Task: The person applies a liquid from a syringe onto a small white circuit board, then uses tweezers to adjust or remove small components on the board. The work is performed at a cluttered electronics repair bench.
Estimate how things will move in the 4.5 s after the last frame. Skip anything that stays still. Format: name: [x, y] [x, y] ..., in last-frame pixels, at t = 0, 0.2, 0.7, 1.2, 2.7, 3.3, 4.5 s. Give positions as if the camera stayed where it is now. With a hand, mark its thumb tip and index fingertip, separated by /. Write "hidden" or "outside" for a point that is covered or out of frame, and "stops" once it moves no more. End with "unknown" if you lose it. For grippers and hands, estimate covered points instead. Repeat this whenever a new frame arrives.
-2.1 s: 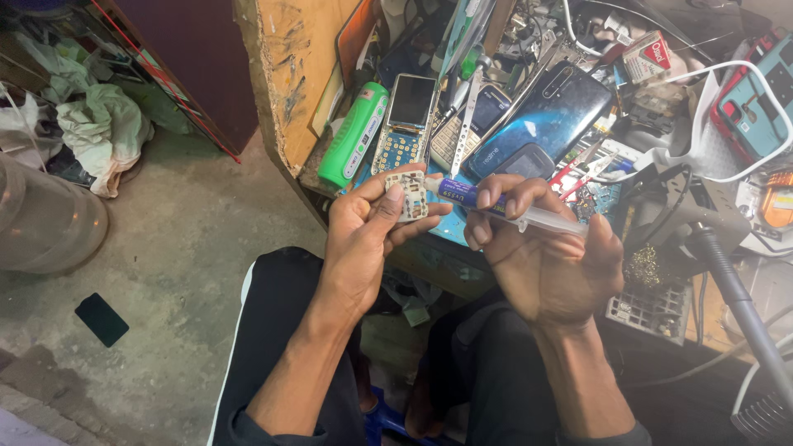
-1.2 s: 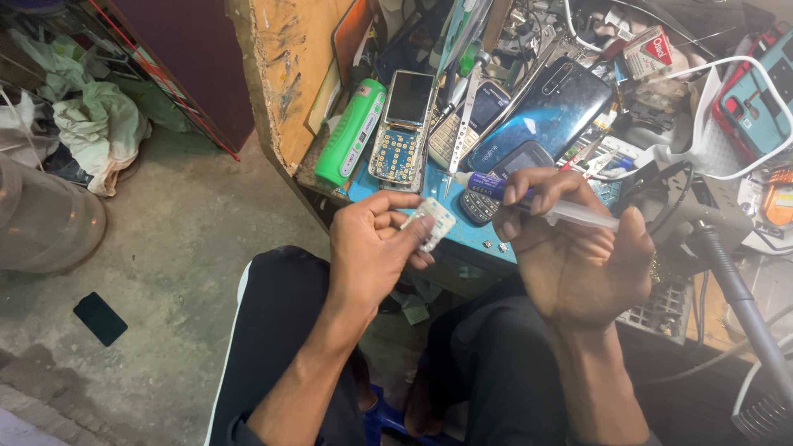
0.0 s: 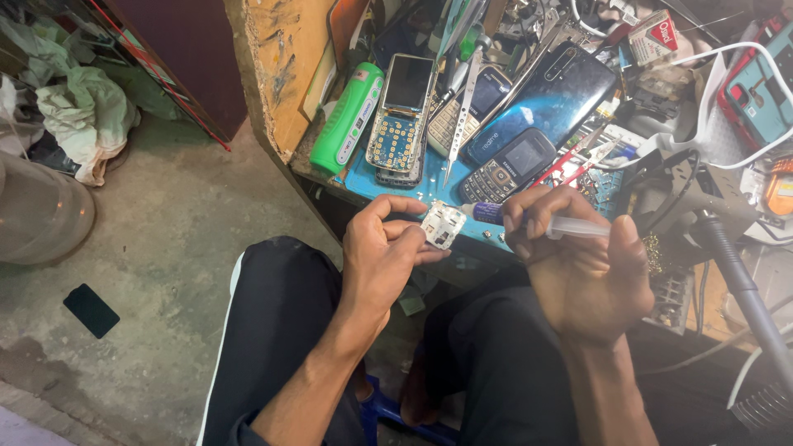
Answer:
right hand: [638, 222]/[540, 243] [627, 219]/[532, 246] [630, 222]/[537, 248] [627, 223]/[536, 251] [618, 227]/[533, 257] [661, 228]/[560, 254] [637, 229]/[543, 255]

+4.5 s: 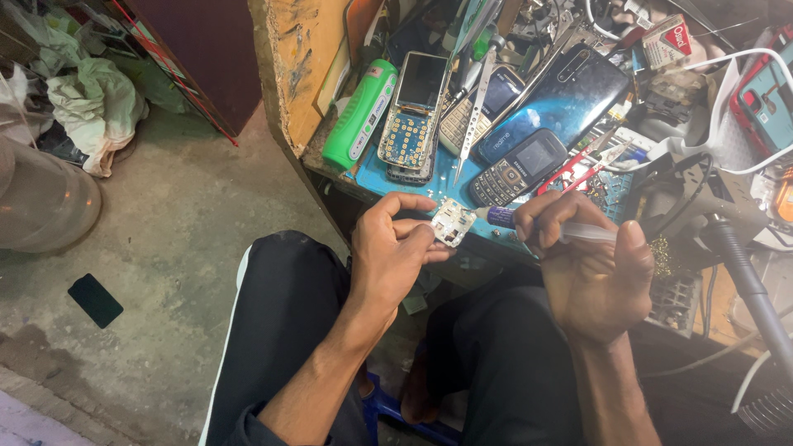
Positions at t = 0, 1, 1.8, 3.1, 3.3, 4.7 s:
right hand: [647, 227]/[551, 253] [634, 228]/[546, 256] [650, 235]/[555, 259] [630, 233]/[543, 261] [627, 237]/[542, 262] [656, 233]/[556, 261]

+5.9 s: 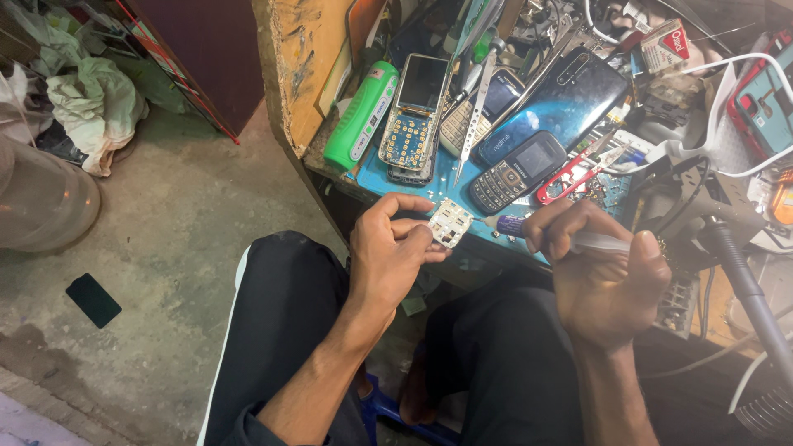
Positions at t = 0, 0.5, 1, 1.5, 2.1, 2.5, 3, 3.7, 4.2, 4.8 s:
right hand: [661, 241]/[560, 265] [653, 240]/[556, 267] [639, 241]/[550, 265] [680, 253]/[575, 266] [656, 243]/[558, 270] [650, 242]/[555, 271] [648, 242]/[555, 271] [670, 241]/[565, 269] [663, 240]/[563, 265] [654, 238]/[554, 265]

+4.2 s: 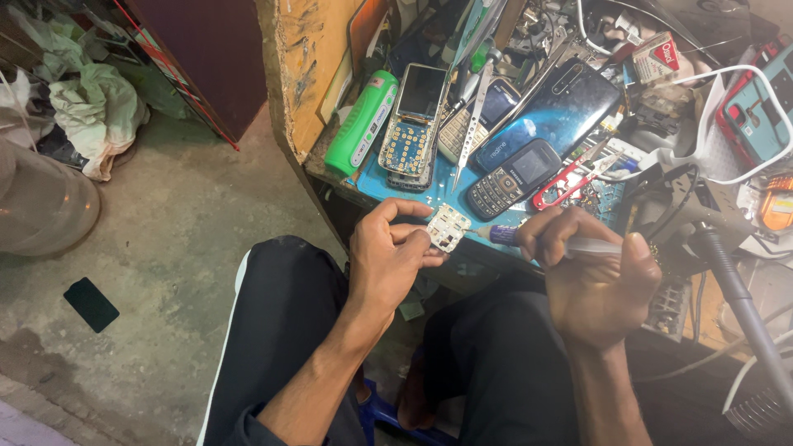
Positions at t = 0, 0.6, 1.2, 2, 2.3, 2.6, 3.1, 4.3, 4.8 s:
syringe with purple label: [551, 242] [546, 239] [536, 240] [533, 241] [532, 240] [527, 243] [538, 240] [530, 244] [527, 243]
right hand: [655, 243]/[558, 268] [646, 241]/[549, 267] [633, 239]/[541, 269] [624, 240]/[539, 270] [619, 238]/[536, 269] [611, 243]/[532, 270] [635, 242]/[547, 268] [619, 241]/[533, 273] [613, 241]/[532, 272]

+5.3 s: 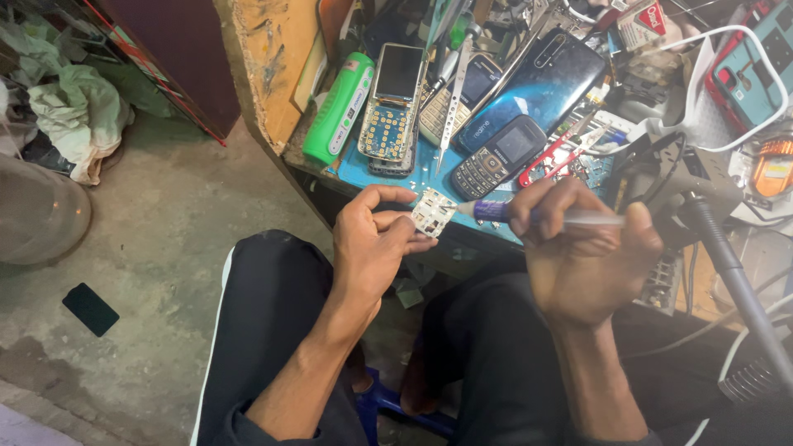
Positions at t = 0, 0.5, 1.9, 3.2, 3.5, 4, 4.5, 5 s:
syringe with purple label: [541, 216] [539, 215] [507, 219] [503, 225] [514, 221] [503, 222] [500, 224] [514, 220]
right hand: [652, 214]/[555, 248] [643, 213]/[546, 241] [596, 217]/[508, 248] [594, 229]/[509, 251] [609, 225]/[523, 248] [597, 224]/[511, 251] [586, 223]/[507, 254] [614, 221]/[521, 242]

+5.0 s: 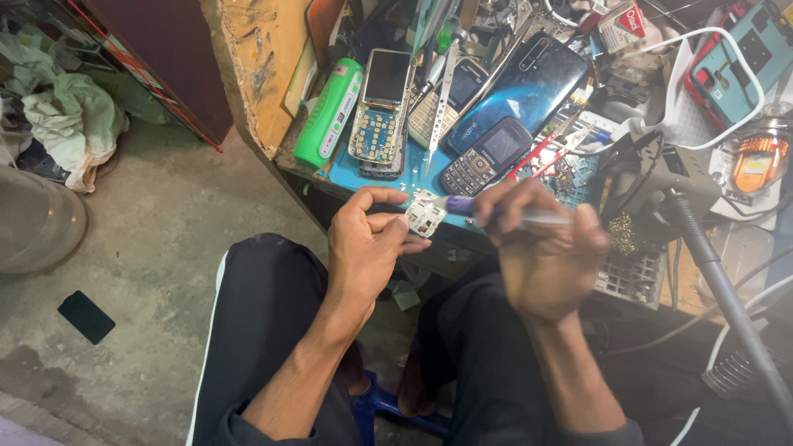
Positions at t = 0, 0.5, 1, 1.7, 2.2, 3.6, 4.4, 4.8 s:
syringe with purple label: [503, 212] [490, 220] [485, 224] [482, 223] [519, 215] [511, 227] [504, 227] [522, 230]
right hand: [599, 209]/[511, 233] [575, 216]/[500, 246] [566, 217]/[493, 250] [562, 216]/[489, 252] [619, 208]/[524, 241] [604, 220]/[518, 256] [589, 224]/[508, 256] [620, 223]/[531, 259]

